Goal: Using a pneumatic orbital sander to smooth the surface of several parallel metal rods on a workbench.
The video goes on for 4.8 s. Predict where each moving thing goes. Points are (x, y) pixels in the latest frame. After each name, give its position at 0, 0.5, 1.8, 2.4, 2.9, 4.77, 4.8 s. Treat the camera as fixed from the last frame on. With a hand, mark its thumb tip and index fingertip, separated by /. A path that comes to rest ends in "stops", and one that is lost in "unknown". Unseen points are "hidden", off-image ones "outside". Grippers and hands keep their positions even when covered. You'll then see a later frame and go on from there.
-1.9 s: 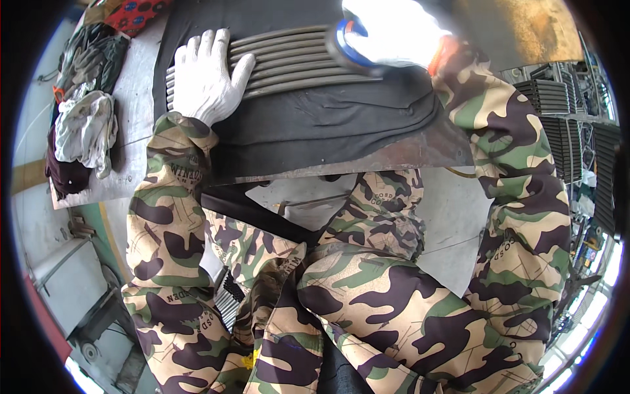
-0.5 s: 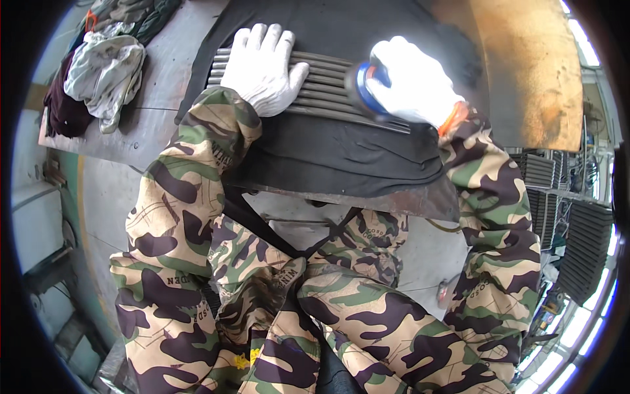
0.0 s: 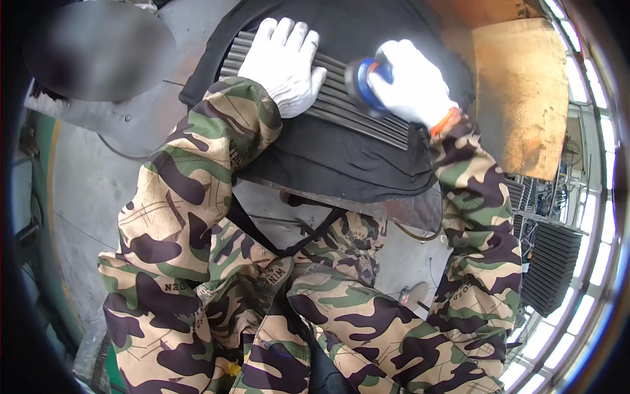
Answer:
blue pneumatic orbital sander: (370, 83) (371, 83) (354, 85) (383, 91) (392, 98) stops
left hand: (317, 64)/(311, 31) (311, 76)/(307, 39) (308, 60)/(305, 32) (307, 51)/(306, 24) (295, 47)/(296, 25) (304, 66)/(304, 33) (301, 67)/(301, 34)
right hand: (374, 71)/(380, 54) (372, 68)/(380, 54) (356, 73)/(365, 58) (388, 81)/(397, 69) (395, 91)/(404, 81) (394, 87)/(403, 77) (392, 86)/(400, 76)

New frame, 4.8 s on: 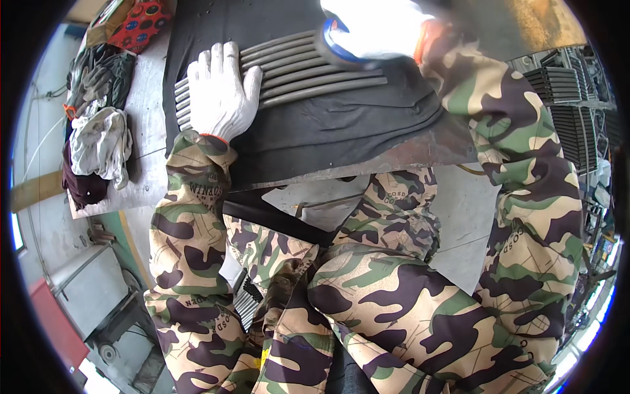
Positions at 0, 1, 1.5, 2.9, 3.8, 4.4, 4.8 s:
blue pneumatic orbital sander: (342, 39) (315, 42) (325, 45) (281, 56) (342, 44) (321, 41) (290, 44)
bunch of parallel metal rods: (279, 71) (279, 74) (281, 74) (275, 82) (281, 83) stops
left hand: (252, 69)/(232, 46) (257, 66)/(238, 42) (264, 59)/(244, 37) (247, 70)/(228, 46) (244, 81)/(224, 55) (246, 78)/(228, 52) (252, 76)/(233, 51)
right hand: (333, 31)/(339, 16) (309, 30)/(307, 12) (320, 29)/(319, 13) (277, 36)/(269, 20) (339, 29)/(344, 14) (318, 25)/(320, 12) (282, 31)/(284, 16)

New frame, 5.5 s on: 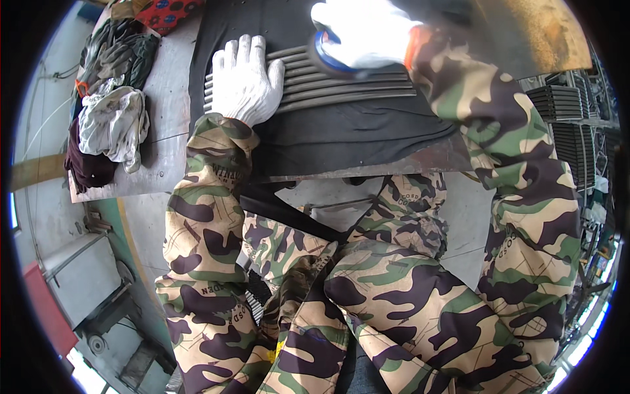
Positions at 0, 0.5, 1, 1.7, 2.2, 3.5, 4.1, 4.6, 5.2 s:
blue pneumatic orbital sander: (332, 50) (344, 45) (332, 50) (344, 48) (362, 49) (376, 75) (381, 67) (383, 54) (377, 77)
left hand: (277, 63)/(259, 39) (281, 67)/(262, 42) (276, 55)/(258, 33) (277, 86)/(256, 58) (271, 66)/(254, 42) (270, 56)/(252, 36) (299, 76)/(275, 42) (300, 71)/(271, 41) (296, 75)/(270, 47)
right hand: (329, 32)/(332, 18) (336, 28)/(340, 15) (327, 34)/(331, 20) (339, 28)/(344, 16) (362, 30)/(365, 18) (381, 62)/(374, 43) (384, 54)/(380, 37) (381, 41)/(379, 27) (377, 62)/(374, 44)

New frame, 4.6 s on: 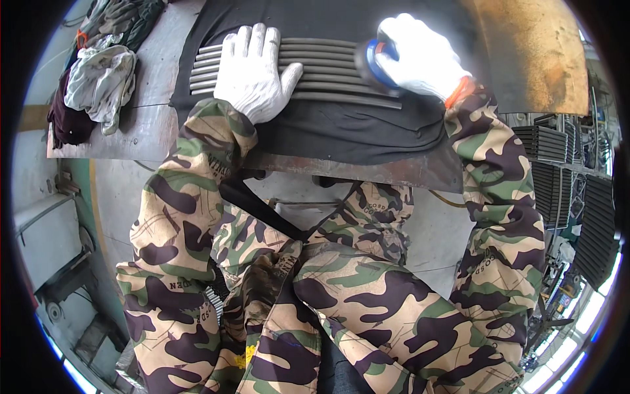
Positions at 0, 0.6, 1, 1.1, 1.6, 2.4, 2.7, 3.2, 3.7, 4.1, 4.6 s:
blue pneumatic orbital sander: (380, 63) (369, 83) (352, 71) (346, 76) (351, 62) (337, 71) (316, 68) (323, 67) (336, 71) (350, 70) (320, 59)
bunch of parallel metal rods: (299, 69) (296, 72) (296, 70) (292, 74) (298, 72) (296, 74) (287, 71) (292, 77) (296, 80) (296, 89) (295, 87)
left hand: (295, 63)/(274, 27) (290, 66)/(271, 33) (291, 64)/(274, 32) (285, 67)/(269, 34) (296, 56)/(278, 25) (270, 66)/(260, 34) (260, 61)/(244, 30) (262, 66)/(246, 39) (257, 69)/(243, 42) (257, 85)/(240, 52) (257, 81)/(242, 48)
right hand: (382, 50)/(383, 37) (373, 69)/(374, 52) (351, 62)/(352, 45) (347, 64)/(348, 48) (351, 50)/(352, 33) (333, 60)/(337, 44) (317, 55)/(320, 40) (324, 54)/(325, 35) (339, 56)/(337, 38) (351, 53)/(352, 37) (320, 46)/(318, 29)

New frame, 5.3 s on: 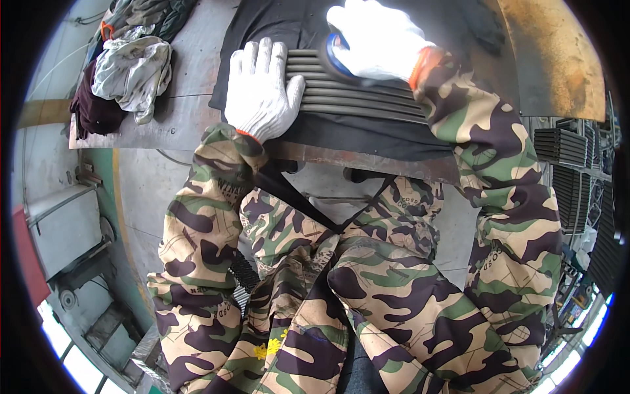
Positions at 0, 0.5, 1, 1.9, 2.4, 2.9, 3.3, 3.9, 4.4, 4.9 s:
blue pneumatic orbital sander: (341, 55) (415, 73) (401, 69) (346, 55) (369, 59) (406, 79) (400, 87) (404, 88) (404, 79) (412, 70)
bunch of parallel metal rods: (331, 84) (334, 74) (326, 76) (329, 80) (335, 74) (335, 69) (328, 68) (340, 72) (336, 64) (340, 60)
left hand: (295, 75)/(279, 42) (292, 56)/(277, 29) (279, 62)/(264, 32) (295, 65)/(279, 36) (297, 56)/(281, 32) (290, 49)/(275, 23) (285, 47)/(270, 20) (316, 83)/(298, 37) (346, 77)/(321, 27) (344, 61)/(328, 21)
right hand: (340, 38)/(345, 24) (417, 61)/(417, 44) (405, 53)/(408, 39) (346, 40)/(340, 23) (368, 48)/(365, 30) (409, 66)/(407, 50) (406, 76)/(404, 58) (409, 72)/(404, 53) (408, 68)/(414, 54) (416, 59)/(422, 47)

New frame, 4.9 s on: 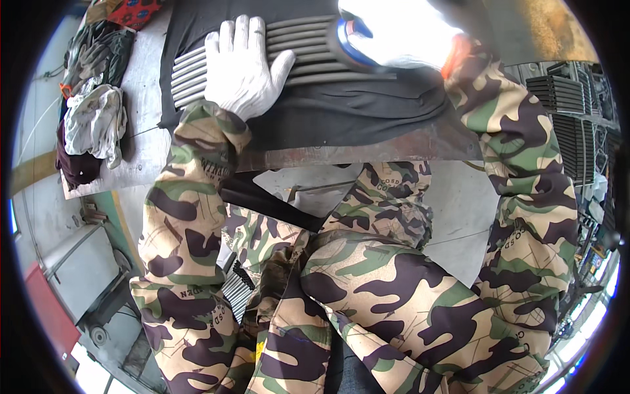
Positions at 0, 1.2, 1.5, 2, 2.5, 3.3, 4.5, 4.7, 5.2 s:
blue pneumatic orbital sander: (354, 41) (348, 50) (355, 50) (351, 51) (319, 58) (297, 52) (304, 39) (354, 36) (339, 47)
bunch of parallel metal rods: (281, 53) (282, 68) (282, 73) (280, 66) (281, 74) (272, 74) (276, 65) (279, 66) (274, 76)
left hand: (285, 53)/(258, 18) (278, 68)/(256, 33) (281, 73)/(261, 37) (265, 56)/(239, 29) (267, 65)/(245, 36) (241, 63)/(214, 41) (234, 53)/(215, 31) (232, 55)/(213, 33) (225, 78)/(204, 52)
right hand: (353, 28)/(359, 14) (347, 34)/(353, 19) (354, 40)/(350, 23) (349, 38)/(346, 21) (318, 44)/(316, 30) (291, 43)/(291, 28) (302, 22)/(306, 6) (352, 22)/(347, 6) (341, 30)/(338, 17)

